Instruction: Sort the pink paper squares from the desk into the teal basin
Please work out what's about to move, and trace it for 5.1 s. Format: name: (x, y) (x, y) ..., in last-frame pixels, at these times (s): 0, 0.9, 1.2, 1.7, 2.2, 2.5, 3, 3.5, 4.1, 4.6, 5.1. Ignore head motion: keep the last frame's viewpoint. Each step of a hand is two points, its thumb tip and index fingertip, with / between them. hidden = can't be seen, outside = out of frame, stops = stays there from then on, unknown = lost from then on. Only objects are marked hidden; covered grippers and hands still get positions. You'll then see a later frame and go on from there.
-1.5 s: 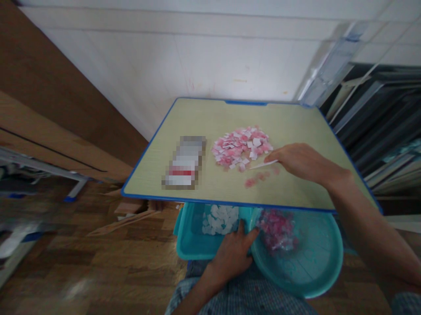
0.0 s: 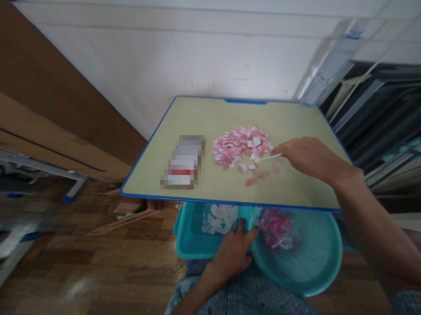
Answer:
white plastic scraper card: (271, 157) (270, 164) (268, 157) (270, 163) (261, 159) (265, 159) (267, 158) (277, 158) (278, 153) (278, 153) (280, 160)
right hand: (288, 153)/(271, 154) (287, 160)/(273, 163) (286, 154)/(273, 154) (286, 159)/(271, 161) (276, 155)/(263, 156) (284, 155)/(268, 155) (286, 155)/(270, 155) (295, 155)/(280, 156) (298, 153)/(282, 155) (295, 152)/(280, 154) (298, 156)/(283, 158)

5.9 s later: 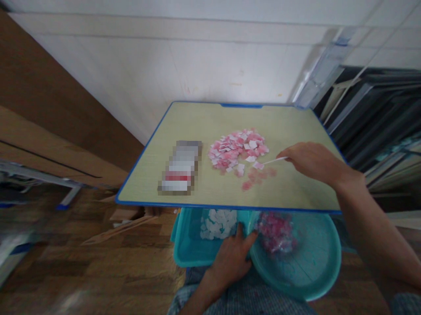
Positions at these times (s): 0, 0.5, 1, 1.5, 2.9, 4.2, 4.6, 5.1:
white plastic scraper card: (274, 161) (275, 167) (271, 164) (271, 165) (271, 171) (263, 158) (265, 166) (263, 163)
right hand: (293, 157)/(278, 158) (295, 162)/(278, 164) (292, 160)/(277, 161) (292, 160)/(277, 164) (289, 165)/(277, 169) (276, 156)/(264, 157) (279, 161)/(268, 164) (281, 159)/(268, 160)

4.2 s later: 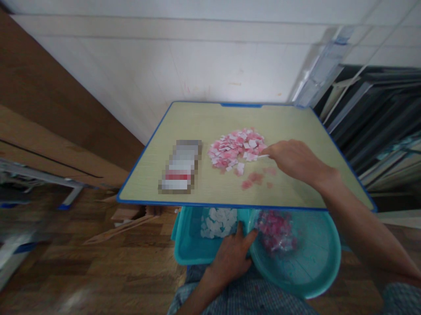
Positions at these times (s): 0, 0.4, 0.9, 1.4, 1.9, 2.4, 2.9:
white plastic scraper card: (262, 157) (264, 165) (263, 162) (259, 173) (255, 170) (257, 172) (253, 177)
right hand: (275, 155)/(264, 156) (278, 159)/(268, 163) (281, 158)/(268, 159) (271, 168)/(259, 171) (271, 164)/(260, 166) (273, 165)/(262, 169) (264, 172)/(256, 176)

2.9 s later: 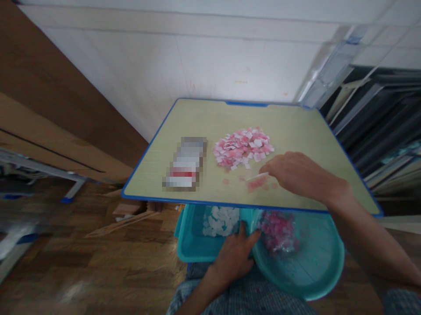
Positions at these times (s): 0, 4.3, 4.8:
white plastic scraper card: (258, 177) (303, 197) (298, 192)
right hand: (269, 172)/(260, 176) (309, 193)/(294, 189) (313, 198)/(299, 191)

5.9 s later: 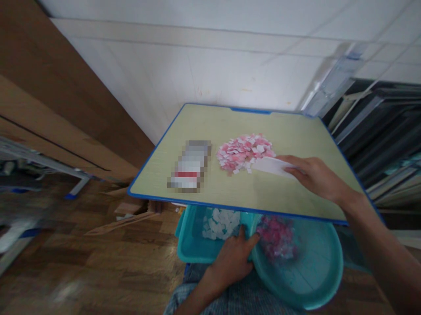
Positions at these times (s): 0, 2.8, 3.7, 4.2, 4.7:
white plastic scraper card: (273, 167) (247, 186) (260, 172) (255, 167) (263, 173)
right hand: (286, 170)/(272, 160) (253, 180)/(241, 167) (268, 169)/(254, 157) (266, 167)/(250, 155) (276, 172)/(259, 161)

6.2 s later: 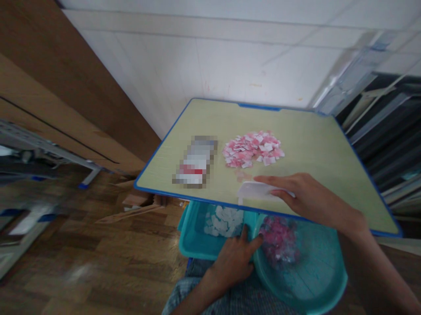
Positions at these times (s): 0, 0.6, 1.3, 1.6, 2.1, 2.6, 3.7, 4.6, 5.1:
white plastic scraper card: (262, 191) (267, 189) (259, 179) (273, 186) (263, 181) (262, 184) (313, 166) (313, 199) (313, 192)
right hand: (274, 191)/(254, 180) (279, 191)/(260, 177) (280, 177)/(265, 179) (297, 185)/(279, 185) (283, 182)/(268, 182) (282, 184)/(263, 182) (324, 165)/(315, 165) (316, 200)/(305, 192) (321, 190)/(308, 185)

